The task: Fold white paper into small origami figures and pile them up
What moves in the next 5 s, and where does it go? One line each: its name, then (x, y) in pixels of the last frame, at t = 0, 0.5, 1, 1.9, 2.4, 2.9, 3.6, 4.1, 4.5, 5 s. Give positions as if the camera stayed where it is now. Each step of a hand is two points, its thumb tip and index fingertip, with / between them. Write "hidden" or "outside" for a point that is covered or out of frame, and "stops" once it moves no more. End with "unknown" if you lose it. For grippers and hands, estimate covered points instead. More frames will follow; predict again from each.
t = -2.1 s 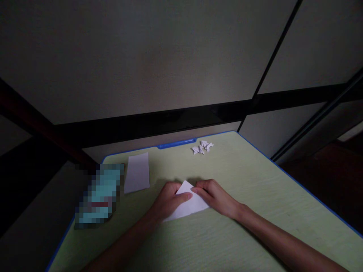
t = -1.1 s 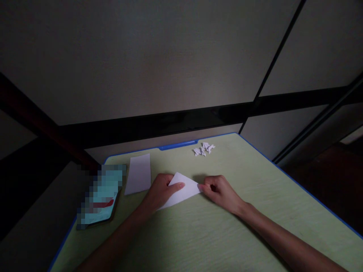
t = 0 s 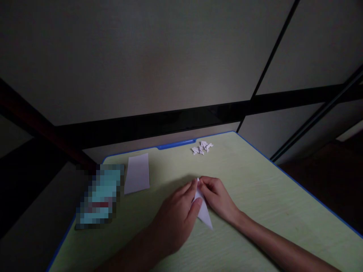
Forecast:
white folded paper triangle: (201, 206) (200, 199) (207, 206) (198, 192) (191, 210) (190, 216) (189, 225) (192, 218) (192, 223) (194, 223)
left hand: (199, 195)/(201, 181) (199, 200)/(197, 176) (204, 201)/(198, 210) (191, 188)/(190, 197) (195, 193)/(193, 203) (192, 195)/(192, 205) (190, 202)/(189, 215) (191, 196)/(192, 209) (194, 199)/(195, 208) (191, 197)/(192, 210)
right hand: (196, 183)/(199, 196) (199, 179)/(199, 187) (200, 177)/(204, 189) (202, 178)/(208, 182) (196, 188)/(197, 193) (197, 195)/(197, 203) (199, 204)/(205, 211) (197, 197)/(202, 203) (199, 201)/(205, 209) (196, 197)/(203, 205)

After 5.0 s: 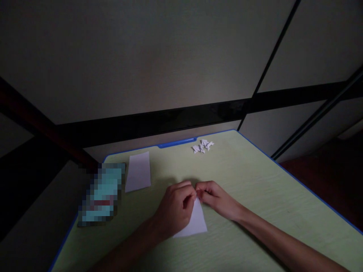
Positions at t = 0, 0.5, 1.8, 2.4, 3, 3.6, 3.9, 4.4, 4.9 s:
white folded paper triangle: (195, 221) (194, 220) (194, 221) (194, 215) (194, 218) (193, 214) (193, 213) (193, 209) (191, 208)

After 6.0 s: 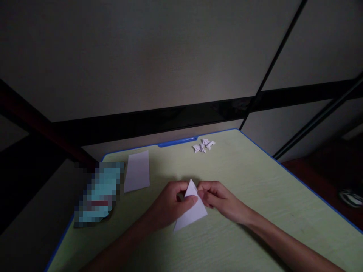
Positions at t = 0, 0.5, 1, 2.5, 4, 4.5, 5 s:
white folded paper triangle: (192, 207) (190, 205) (191, 204) (190, 201) (189, 200) (189, 201) (187, 195)

